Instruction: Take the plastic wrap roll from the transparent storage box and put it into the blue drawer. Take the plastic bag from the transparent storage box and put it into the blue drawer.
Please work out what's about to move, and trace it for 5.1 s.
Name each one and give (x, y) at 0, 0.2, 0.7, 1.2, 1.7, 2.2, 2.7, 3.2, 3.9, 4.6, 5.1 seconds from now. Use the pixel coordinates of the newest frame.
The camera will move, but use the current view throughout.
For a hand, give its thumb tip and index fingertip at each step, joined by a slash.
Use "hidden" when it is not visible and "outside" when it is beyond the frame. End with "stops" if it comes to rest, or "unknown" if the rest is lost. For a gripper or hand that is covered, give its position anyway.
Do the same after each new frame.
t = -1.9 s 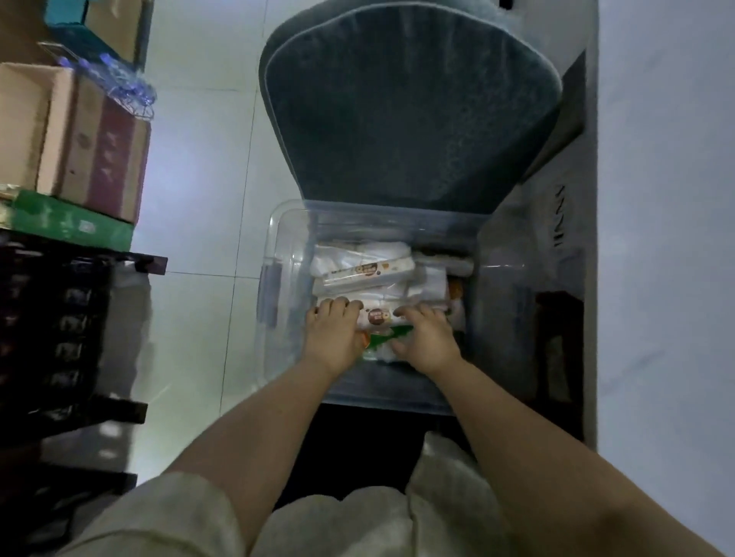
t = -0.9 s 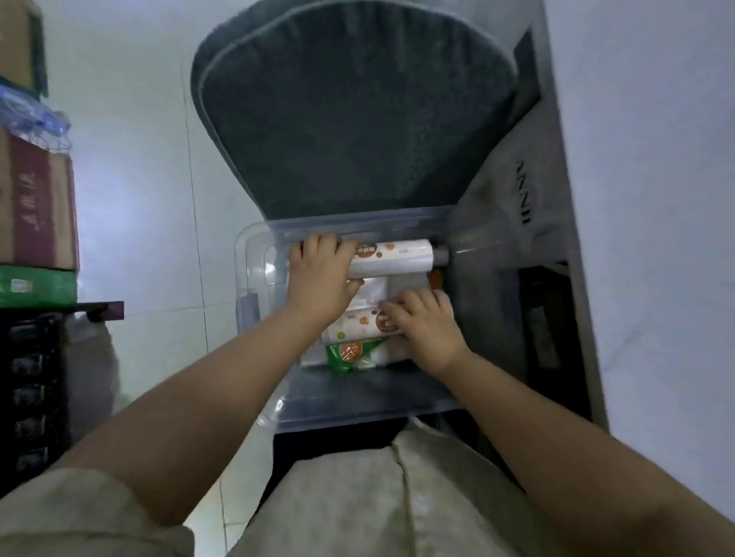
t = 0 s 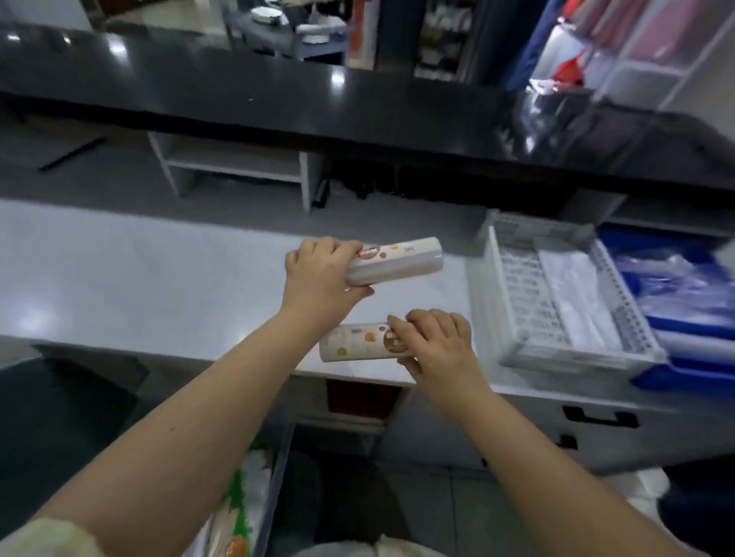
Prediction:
printed-label plastic wrap roll: (367, 265) (510, 268) outside outside (714, 281) (689, 271) (689, 266) (683, 285) outside hidden hidden
printed-label plastic wrap roll: (390, 341) (515, 348) outside outside outside outside outside outside outside hidden hidden
large plain cling film roll: (698, 347) (698, 347) (698, 347) (698, 347) (698, 347) (707, 346) outside outside outside outside outside
left hand: (372, 290)/(359, 248) (507, 292)/(500, 247) outside (732, 298)/(723, 263) (704, 297)/(693, 266) (683, 287)/(670, 256) (687, 283)/(674, 250) (681, 299)/(668, 267) (721, 344)/(705, 315) (666, 331)/(654, 308) (515, 415)/(491, 393)
right hand: (406, 364)/(398, 323) (520, 376)/(522, 333) outside outside outside/(719, 339) (671, 347)/(645, 329) (725, 346)/(711, 314) outside outside (719, 347)/(694, 317) (560, 380)/(536, 360)

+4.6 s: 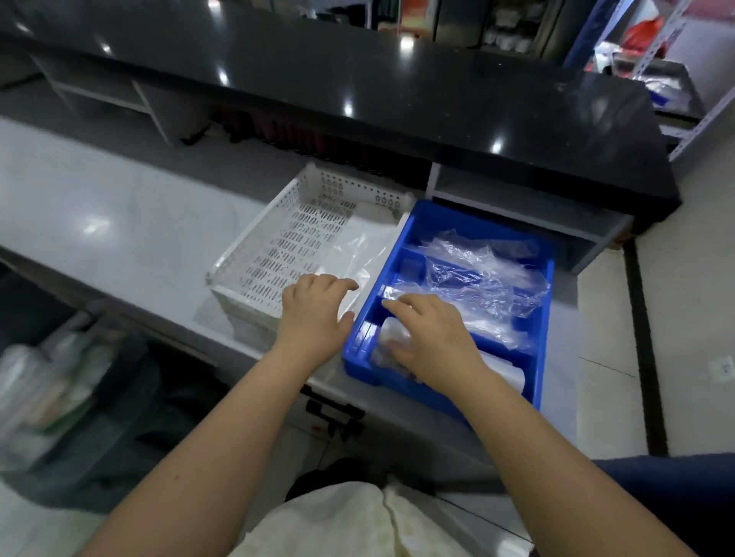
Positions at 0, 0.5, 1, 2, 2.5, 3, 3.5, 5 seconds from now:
banded bundle of clear plastic bags: hidden outside outside outside (2, 374) (3, 381) outside (83, 235)
left hand: (349, 311)/(351, 284) (77, 324)/(65, 298) outside outside (7, 392)/outside (10, 391)/(0, 385) outside (85, 246)/(81, 228)
right hand: (390, 342)/(387, 303) (133, 307)/(120, 282) outside outside (16, 356)/(1, 357) (15, 360)/(4, 360) outside (119, 303)/(111, 271)

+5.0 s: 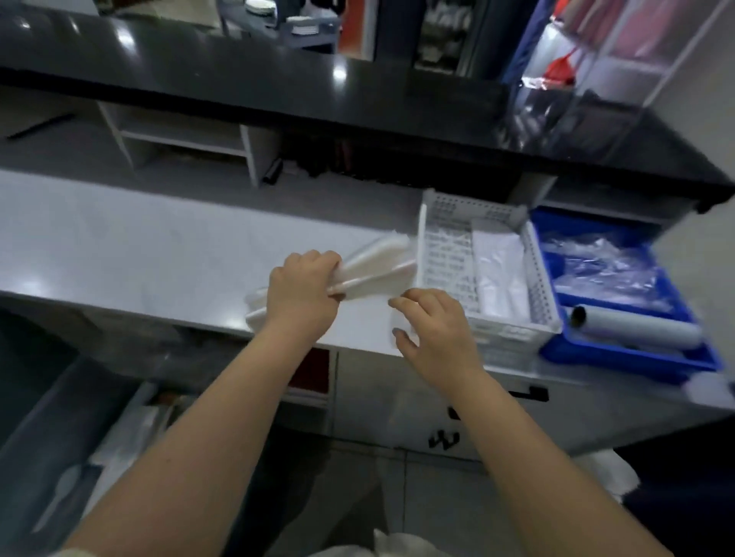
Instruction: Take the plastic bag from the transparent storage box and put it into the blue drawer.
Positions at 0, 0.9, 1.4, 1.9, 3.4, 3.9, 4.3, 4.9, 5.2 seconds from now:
banded bundle of clear plastic bags: (333, 279) (542, 225) (550, 214) (554, 221) (599, 265) stops
crumpled clear plastic bags: (611, 287) (611, 287) (581, 288) (572, 297) (640, 294) (585, 290) (587, 293) (599, 289) (599, 289)
left hand: (336, 289)/(333, 273) (550, 232)/(549, 216) (556, 218)/(560, 202) (563, 226)/(565, 208) (601, 253)/(601, 231) (584, 277)/(583, 265) (580, 274)/(582, 266) (470, 261)/(454, 252) (314, 359)/(292, 349)
right hand: (404, 334)/(397, 305) (621, 287)/(619, 266) (592, 294)/(579, 265) (585, 301)/(567, 281) (664, 292)/(647, 282) (604, 289)/(586, 269) (626, 291)/(613, 272) (512, 265)/(495, 249) (372, 339)/(348, 328)

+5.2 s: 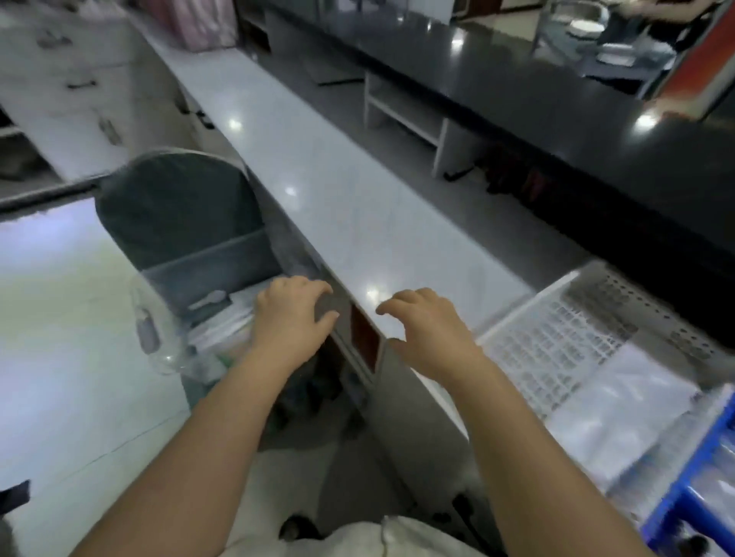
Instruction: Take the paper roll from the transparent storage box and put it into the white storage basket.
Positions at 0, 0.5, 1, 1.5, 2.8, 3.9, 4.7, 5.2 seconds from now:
banded bundle of white bags: (230, 320) (230, 320) (230, 320) (230, 320) (213, 280) (383, 196) (635, 324) (562, 333)
left hand: (336, 311)/(330, 293) (192, 308)/(188, 296) (218, 309)/(210, 301) (238, 329)/(229, 312) (214, 286)/(220, 277) (380, 201)/(399, 194) (636, 314)/(637, 316) (557, 287)/(560, 278)
right hand: (391, 335)/(380, 312) (238, 310)/(225, 290) (247, 289)/(235, 281) (264, 304)/(253, 301) (243, 257)/(238, 252) (405, 247)/(420, 228) (654, 340)/(684, 333) (573, 345)/(595, 337)

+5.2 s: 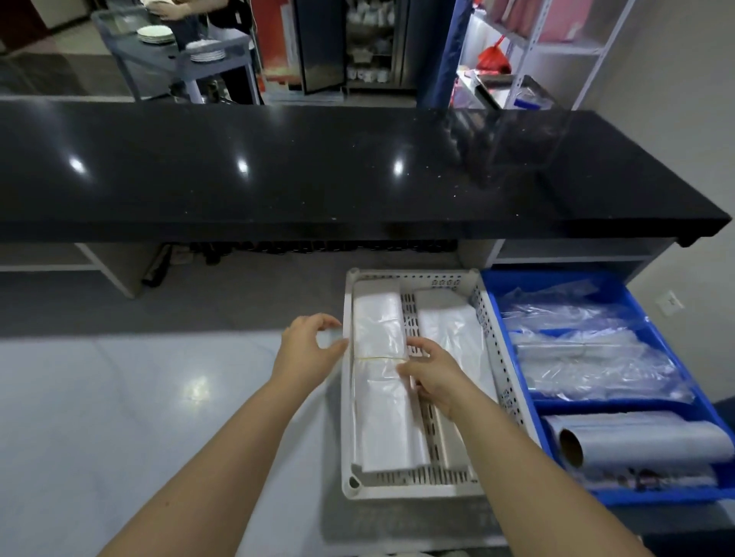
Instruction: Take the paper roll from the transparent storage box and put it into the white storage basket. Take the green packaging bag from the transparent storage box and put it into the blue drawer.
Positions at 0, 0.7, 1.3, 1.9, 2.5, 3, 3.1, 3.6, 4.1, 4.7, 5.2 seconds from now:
left hand: (345, 339)/(340, 326) (242, 403)/(240, 369) outside outside outside outside outside outside outside outside outside
right hand: (397, 370)/(401, 343) (287, 393)/(268, 364) outside outside outside outside outside outside outside outside outside

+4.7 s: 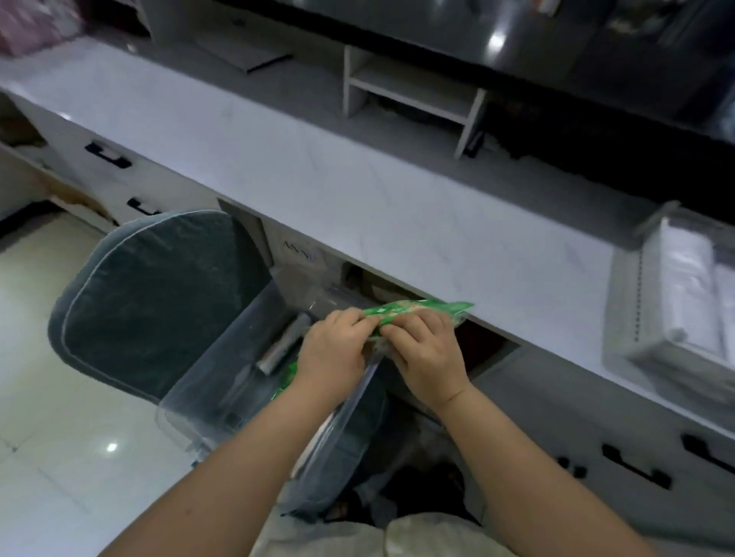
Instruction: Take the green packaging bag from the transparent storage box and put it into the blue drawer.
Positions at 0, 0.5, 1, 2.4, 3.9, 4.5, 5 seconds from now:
green disposable glove packs: (385, 317) (669, 401) outside outside outside outside outside
left hand: (365, 345)/(372, 327) (642, 380)/(649, 355) outside outside outside outside outside
right hand: (388, 335)/(387, 330) outside outside outside outside outside outside

